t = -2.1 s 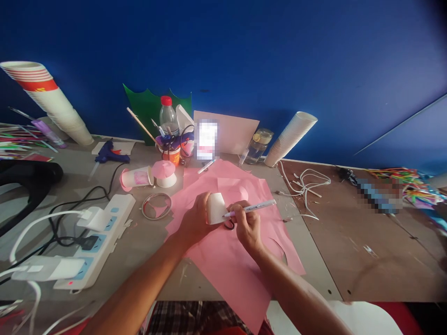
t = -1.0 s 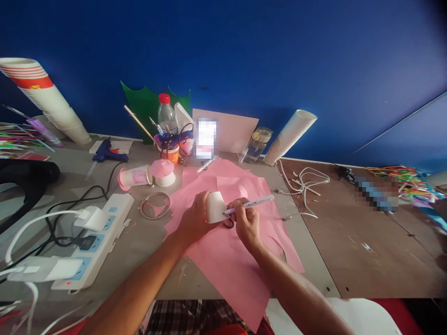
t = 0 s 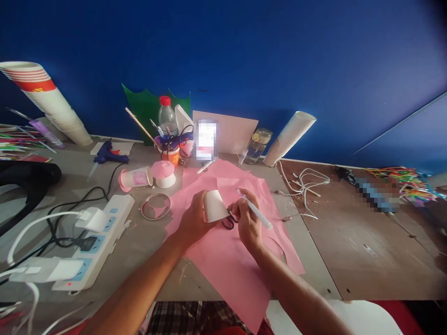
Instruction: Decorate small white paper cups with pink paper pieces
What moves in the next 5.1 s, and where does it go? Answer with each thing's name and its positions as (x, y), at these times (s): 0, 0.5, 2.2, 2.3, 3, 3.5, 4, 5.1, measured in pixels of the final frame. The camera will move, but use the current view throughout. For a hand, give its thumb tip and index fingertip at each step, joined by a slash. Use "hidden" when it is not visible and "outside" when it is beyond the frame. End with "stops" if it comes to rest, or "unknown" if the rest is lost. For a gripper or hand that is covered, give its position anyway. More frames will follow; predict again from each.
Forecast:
white marker pen: (255, 209) (238, 216) (243, 211) (242, 208) (240, 204) (239, 204) (238, 205) (249, 205)
right hand: (244, 199)/(237, 192) (229, 214)/(227, 202) (226, 208)/(223, 202) (228, 208)/(224, 204) (226, 207)/(224, 215) (224, 210)/(222, 214) (223, 210)/(221, 215) (235, 205)/(229, 203)

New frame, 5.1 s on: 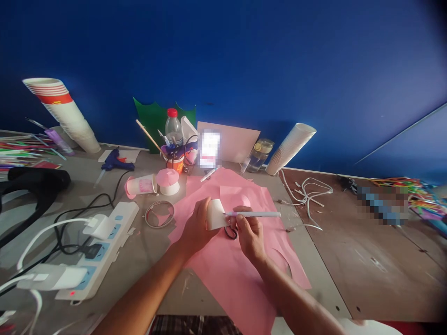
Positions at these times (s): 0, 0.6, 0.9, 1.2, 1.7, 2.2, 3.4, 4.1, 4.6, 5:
right hand: (239, 214)/(233, 212) (241, 211)/(235, 219) (239, 213)/(235, 222) (238, 213)/(235, 221) (236, 216)/(232, 222) (233, 217)/(231, 224) (237, 214)/(233, 222) (236, 215)/(234, 223) (238, 214)/(236, 224) (235, 217)/(232, 225)

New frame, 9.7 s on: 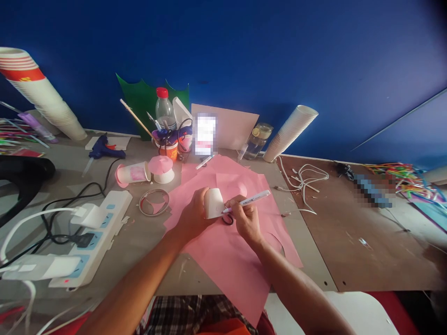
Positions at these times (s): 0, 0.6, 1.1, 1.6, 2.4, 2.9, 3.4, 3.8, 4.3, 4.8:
white marker pen: (247, 202) (249, 199) (247, 200) (247, 200) (249, 198) (253, 197) (244, 210) (231, 215) (228, 217) (246, 200)
right hand: (232, 199)/(228, 209) (235, 197)/(232, 208) (234, 197)/(232, 209) (233, 198)/(231, 209) (236, 196)/(233, 206) (241, 192)/(236, 201) (229, 209)/(229, 197) (227, 211)/(221, 205) (224, 213)/(216, 207) (237, 197)/(228, 202)

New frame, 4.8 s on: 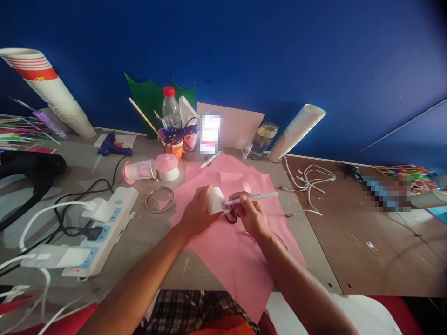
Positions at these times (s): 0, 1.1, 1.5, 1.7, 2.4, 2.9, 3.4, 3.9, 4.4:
right hand: (242, 195)/(232, 200) (236, 197)/(230, 208) (234, 198)/(229, 210) (241, 194)/(234, 203) (234, 202)/(231, 205) (233, 202)/(231, 205) stops

